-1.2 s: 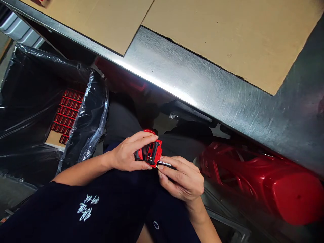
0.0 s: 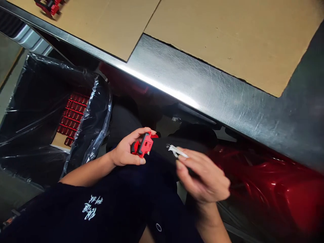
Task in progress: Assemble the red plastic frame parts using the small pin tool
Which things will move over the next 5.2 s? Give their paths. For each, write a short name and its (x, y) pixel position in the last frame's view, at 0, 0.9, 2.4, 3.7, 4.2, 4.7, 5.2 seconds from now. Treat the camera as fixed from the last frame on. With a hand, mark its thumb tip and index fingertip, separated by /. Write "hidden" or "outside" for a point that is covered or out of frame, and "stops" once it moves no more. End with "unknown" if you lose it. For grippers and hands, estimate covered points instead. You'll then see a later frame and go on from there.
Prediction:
small metal clipper tool with yellow tag: (176, 151) (228, 83) (168, 165) (165, 166) (161, 166) (158, 163) (229, 91)
red and black plastic frame part: (145, 145) (142, 146) (158, 154) (155, 154) (153, 154) (151, 151) (138, 144)
red and black plastic frame part: (135, 147) (134, 148) (141, 152) (140, 152) (139, 152) (137, 151) (128, 148)
left hand: (146, 164)/(152, 130) (144, 169)/(145, 130) (155, 175)/(160, 136) (152, 176)/(159, 137) (153, 175)/(160, 139) (151, 168)/(157, 135) (138, 164)/(143, 129)
right hand: (177, 158)/(178, 155) (166, 143)/(163, 140) (165, 170)/(164, 170) (161, 171)/(159, 171) (161, 172)/(157, 171) (157, 169)/(154, 168) (216, 94)/(232, 88)

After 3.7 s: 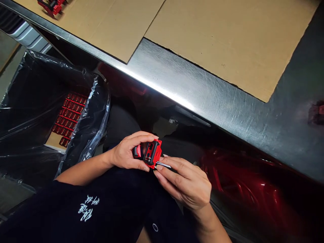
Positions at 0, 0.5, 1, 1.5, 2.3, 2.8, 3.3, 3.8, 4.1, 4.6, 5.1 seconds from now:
small metal clipper tool with yellow tag: (163, 165) (159, 165) (156, 161) (222, 95) (221, 90) stops
red and black plastic frame part: (152, 153) (151, 154) (149, 151) (137, 144) (149, 159) (149, 160) (149, 162) (150, 163) (149, 163) (148, 161) (148, 149)
red and black plastic frame part: (138, 151) (137, 151) (136, 150) (127, 147) (140, 156) (139, 158) (138, 159) (138, 160) (137, 159) (138, 156) (136, 150)
left hand: (149, 175)/(157, 137) (150, 174)/(158, 139) (148, 168)/(155, 135) (136, 164)/(141, 129) (151, 168)/(154, 144) (150, 168)/(156, 146) (150, 170)/(156, 147) (150, 171)/(157, 148) (149, 172)/(156, 148) (150, 173)/(156, 143) (148, 169)/(150, 132)
right hand: (158, 170)/(156, 170) (159, 171)/(154, 170) (154, 169)/(151, 167) (211, 98)/(225, 93) (152, 154)/(147, 158) (151, 155)/(144, 156) (152, 157)/(145, 163) (152, 157)/(146, 164) (152, 159)/(144, 163) (151, 154)/(144, 152) (157, 151)/(149, 146)

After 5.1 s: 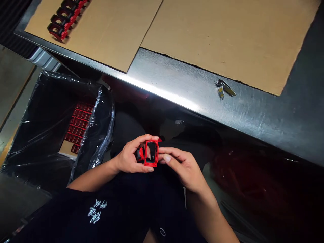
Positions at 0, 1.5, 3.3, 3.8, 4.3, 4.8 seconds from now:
red and black plastic frame part: (151, 153) (156, 147) hidden (70, 147) stops
red and black plastic frame part: (140, 155) (138, 151) hidden (109, 135) (156, 144) (152, 150)
left hand: (153, 173)/(152, 136) (148, 162)/(149, 135) unknown
right hand: (161, 155)/(153, 150) (160, 156)/(159, 145) (146, 138)/(150, 138) (129, 153)/(130, 144) (150, 155)/(155, 154) (145, 162)/(154, 158)

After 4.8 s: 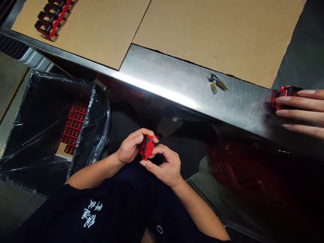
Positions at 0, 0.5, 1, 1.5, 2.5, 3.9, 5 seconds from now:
red and black plastic frame part: (147, 148) (147, 152) (148, 154) (149, 151) (151, 146) (151, 154) (150, 153)
left hand: (144, 135)/(153, 136) (146, 164)/(157, 137) (148, 163)/(158, 140) (147, 160)/(157, 135) (150, 165)/(148, 125) (150, 163)/(157, 138) (151, 162)/(158, 137)
right hand: (141, 160)/(150, 156) (143, 160)/(148, 159) (145, 161)/(149, 160) (154, 164)/(151, 153) (150, 160)/(148, 160) (163, 146)/(155, 148) (154, 159)/(150, 155)

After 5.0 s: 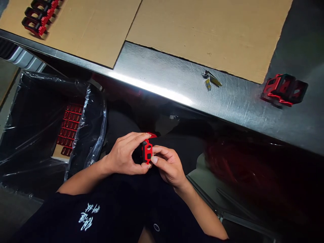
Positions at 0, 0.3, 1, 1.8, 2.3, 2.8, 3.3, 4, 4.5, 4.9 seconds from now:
red and black plastic frame part: (147, 152) (147, 152) (148, 155) (150, 152) (152, 154) (155, 153) (157, 159) (152, 156) (153, 147) (149, 150)
left hand: (148, 160)/(154, 135) (148, 160)/(154, 135) (149, 163)/(157, 139) (151, 162)/(155, 139) (150, 159)/(156, 139) (147, 155)/(156, 142) (154, 170)/(158, 155) (153, 176)/(154, 138) (144, 158)/(146, 141) (150, 164)/(150, 134)
right hand: (151, 158)/(147, 153) (151, 152)/(149, 154) (160, 137)/(153, 150) (158, 151)/(151, 155) (160, 155)/(155, 157) (163, 156)/(157, 157) (167, 145)/(161, 153) (162, 145)/(160, 155) (153, 158)/(153, 157) (147, 162)/(144, 161)

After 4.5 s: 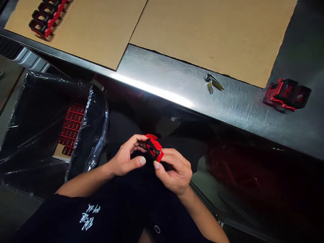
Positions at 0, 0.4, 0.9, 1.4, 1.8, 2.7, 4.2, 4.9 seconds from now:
small metal clipper tool with yellow tag: (213, 82) (213, 82) (213, 82) (217, 87) (185, 140) (160, 165) (159, 165) (158, 167)
red and black plastic frame part: (154, 149) (150, 152) (150, 153) (151, 153) (150, 155) (151, 156) (150, 156) (151, 158)
left hand: (145, 160)/(147, 142) (151, 166)/(152, 136) (150, 164)/(152, 136) (151, 167)/(153, 136) (149, 167)/(154, 137) (151, 168)/(157, 137) (152, 169)/(158, 139) (151, 170)/(159, 141)
right hand: (154, 160)/(154, 159) (148, 163)/(145, 163) (205, 104)/(224, 88) (214, 89)/(221, 85) (189, 142)/(189, 135) (160, 170)/(156, 170) (158, 172)/(154, 170) (158, 175)/(153, 173)

